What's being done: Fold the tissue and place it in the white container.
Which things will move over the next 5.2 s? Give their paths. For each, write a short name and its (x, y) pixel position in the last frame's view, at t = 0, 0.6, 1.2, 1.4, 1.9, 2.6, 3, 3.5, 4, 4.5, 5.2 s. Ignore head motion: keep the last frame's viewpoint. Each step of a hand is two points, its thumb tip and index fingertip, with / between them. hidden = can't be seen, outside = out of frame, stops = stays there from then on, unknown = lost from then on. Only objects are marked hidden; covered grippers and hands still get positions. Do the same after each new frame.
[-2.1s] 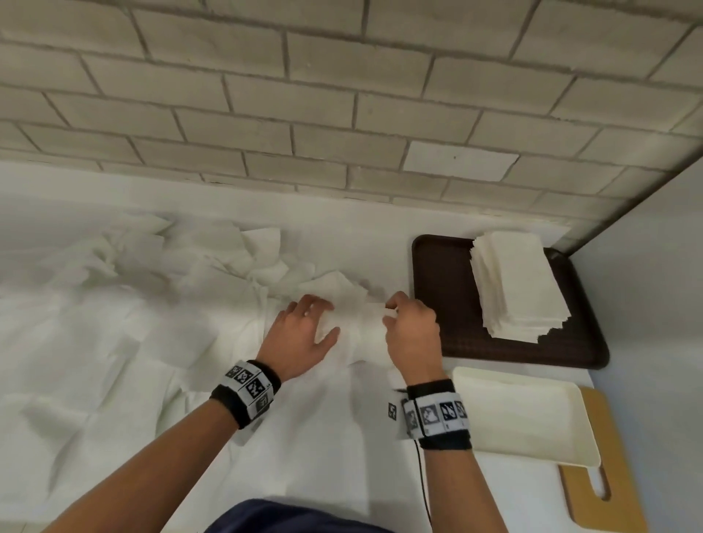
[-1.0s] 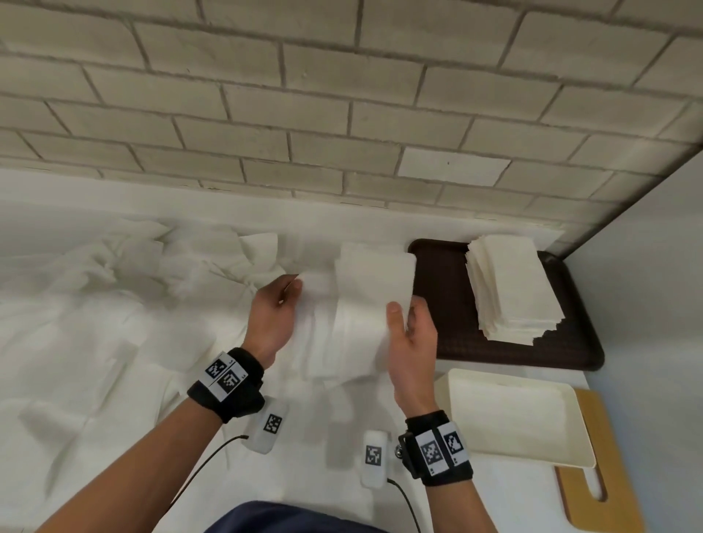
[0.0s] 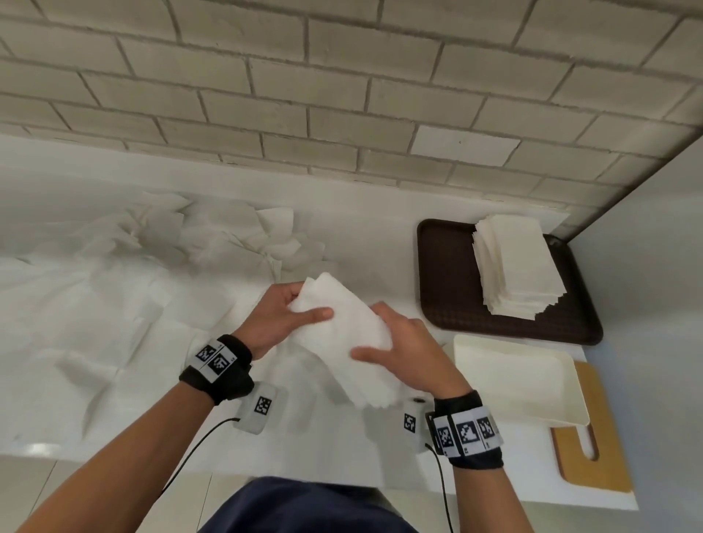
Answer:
stack of white tissues: (346, 339) (337, 364) (359, 357) (421, 358) (503, 381) (510, 386) stops
folded white tissue: hidden hidden hidden hidden hidden hidden (334, 328) (338, 325) (322, 349) (354, 350) (374, 345)
left hand: (332, 314)/(332, 300) (313, 359)/(309, 346) (319, 344)/(330, 330) (355, 338)/(365, 323) (342, 347)/(341, 325) (332, 312)/(322, 313) (330, 315)/(320, 312) (317, 294)/(313, 302) (327, 332)/(338, 330) (337, 317)/(326, 300) (351, 338)/(346, 329)
right hand: (352, 346)/(363, 321) (378, 373)/(377, 358) (405, 365)/(402, 358) (482, 367)/(485, 354) (550, 390)/(557, 374) (377, 322)/(378, 325) (358, 334)/(361, 325) (348, 305)/(348, 299) (330, 356)/(345, 343) (374, 407)/(378, 379) (387, 325)/(395, 325)

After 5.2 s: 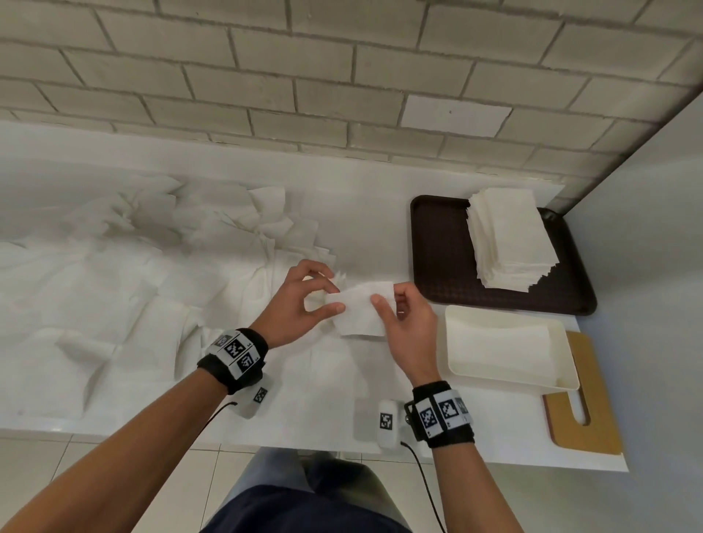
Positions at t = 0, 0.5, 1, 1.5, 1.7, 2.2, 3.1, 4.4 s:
folded white tissue: (360, 309) (348, 373) (327, 379) (327, 379) (327, 379) (327, 379) (327, 379) hidden
small bunch of white tissues: hidden (334, 302) (334, 302) (324, 298) (310, 294) (324, 256) (308, 272) (315, 292)
left hand: (342, 309)/(338, 301) (327, 367)/(322, 346) (317, 308)/(325, 276) (312, 272)/(312, 266) (300, 273)/(298, 268) (301, 246)/(304, 235) (288, 234)/(291, 261) (282, 250)/(308, 250)
right hand: (377, 295)/(386, 294) (390, 372)/(396, 353) (376, 376)/(388, 351) (364, 320)/(333, 296) (334, 304)/(331, 301) (365, 254)/(357, 255) (311, 294)/(319, 285) (345, 253)/(342, 250)

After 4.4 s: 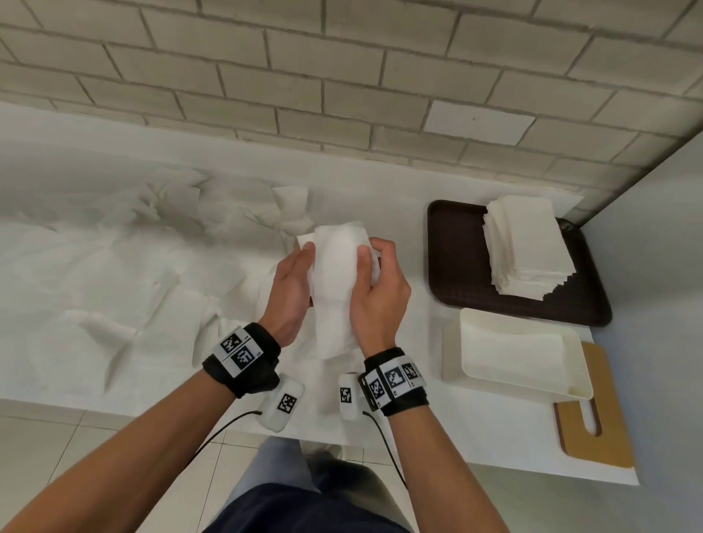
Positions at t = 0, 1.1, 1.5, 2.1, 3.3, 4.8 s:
small bunch of white tissues: (337, 286) (360, 378) (362, 368) (379, 354) (529, 364) (529, 364)
left hand: (307, 244)/(331, 246) (332, 378)/(325, 349) (352, 380)/(364, 350) (341, 344)/(357, 337) (372, 294)/(368, 290) (225, 295)/(241, 302)
right hand: (368, 250)/(365, 247) (397, 378)/(410, 348) (377, 383)/(382, 366) (417, 378)/(409, 359) (448, 318)/(446, 319) (271, 271)/(271, 272)

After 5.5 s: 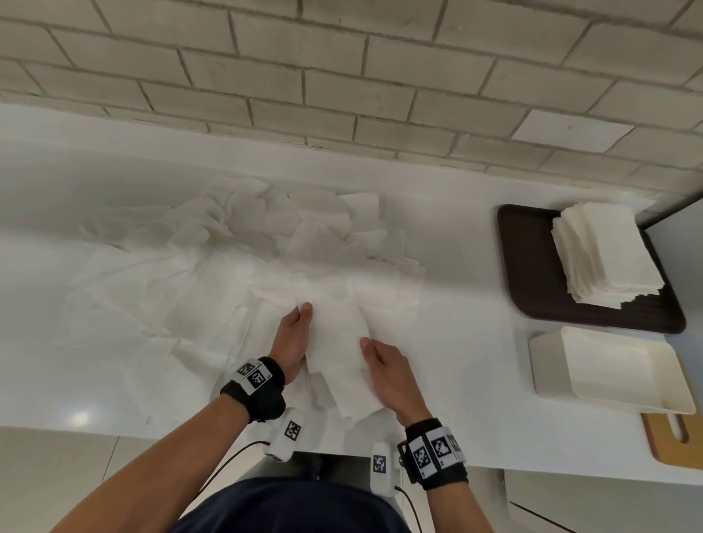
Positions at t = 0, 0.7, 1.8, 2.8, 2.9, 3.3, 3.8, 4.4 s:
bunch of white tissue sheets: (338, 354) (342, 364) (353, 315) (606, 369) (606, 368) (617, 374) stops
bundle of white tissues: hidden hidden hidden hidden hidden hidden (344, 280) (329, 218)
left hand: (308, 305)/(326, 310) (315, 301)/(319, 297) (345, 308)/(350, 295) (575, 368)/(588, 348) (581, 369)/(591, 350) (399, 315)/(392, 295) (344, 258)/(335, 262) (319, 185)/(318, 198)
right hand: (364, 337)/(361, 367) (361, 360)/(351, 375) (352, 325)/(383, 309) (655, 386)/(649, 383) (661, 386)/(653, 380) (540, 353)/(538, 351) (372, 280)/(403, 276) (421, 248)/(418, 242)

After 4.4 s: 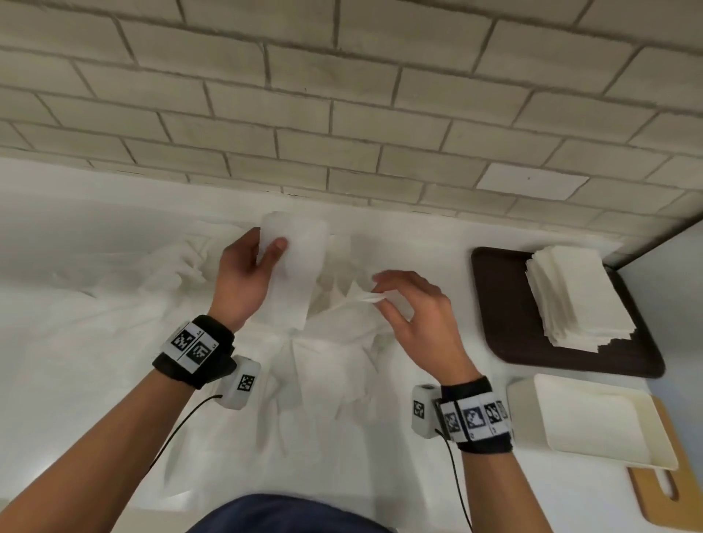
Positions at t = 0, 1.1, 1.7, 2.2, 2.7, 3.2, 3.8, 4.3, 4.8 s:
bundle of white tissues: (291, 269) (345, 282) (369, 323) (345, 285) (363, 281) (336, 319) (374, 321) (376, 337) (423, 371)
left hand: (281, 238)/(281, 250) (306, 258)/(324, 262) (342, 272)/(361, 276) (312, 248)/(319, 245) (316, 262)/(325, 275) (338, 295)/(312, 271) (363, 287)/(376, 303) (364, 302)/(370, 314) (369, 294)/(372, 305)
right hand: (381, 299)/(378, 293) (402, 303)/(408, 305) (374, 250)/(374, 242) (376, 272)/(379, 278) (411, 270)/(433, 296) (466, 204)/(469, 231) (396, 334)/(405, 324) (396, 306)/(405, 297) (408, 293)/(400, 293)

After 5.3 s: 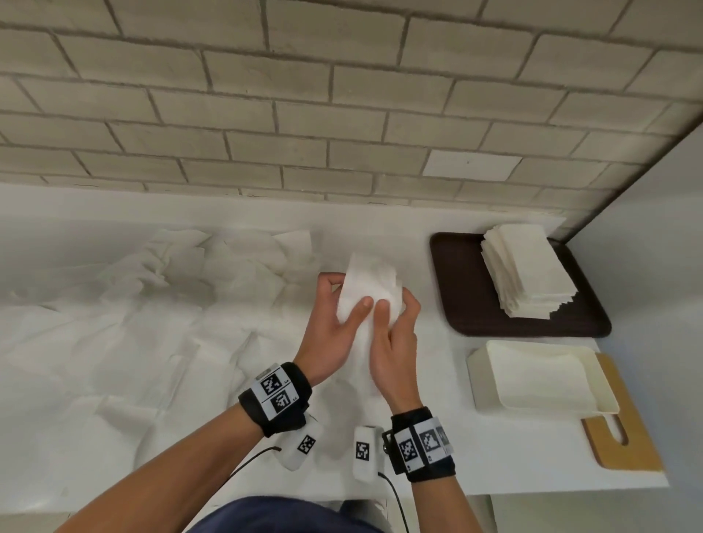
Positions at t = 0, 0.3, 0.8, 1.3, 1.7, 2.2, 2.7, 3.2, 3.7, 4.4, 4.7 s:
bundle of white tissues: (369, 297) outside (700, 428) outside outside hidden hidden hidden hidden hidden hidden
single white tissue: hidden hidden hidden (431, 402) (460, 384) (542, 373) (524, 376) (545, 383) stops
loose white tissue sheets: hidden hidden hidden hidden hidden hidden hidden (345, 381) (291, 368) (298, 323) (302, 342)
left hand: (365, 296)/(350, 283) (473, 352)/(447, 276) (521, 368)/(518, 327) (431, 397)/(405, 363) (473, 405)/(463, 387) (520, 367)/(512, 340) (502, 377)/(501, 363) (374, 354)/(384, 346) (277, 377)/(276, 349) (289, 320)/(272, 321) (280, 317)/(282, 332)
right hand: (380, 301)/(396, 287) (463, 414)/(475, 342) (584, 377)/(617, 362) (549, 353)/(573, 354) (467, 398)/(479, 348) (594, 382)/(612, 383) (537, 391)/(548, 376) (471, 361)/(476, 352) (304, 365)/(313, 355) (348, 313)/(355, 305) (346, 307)/(341, 332)

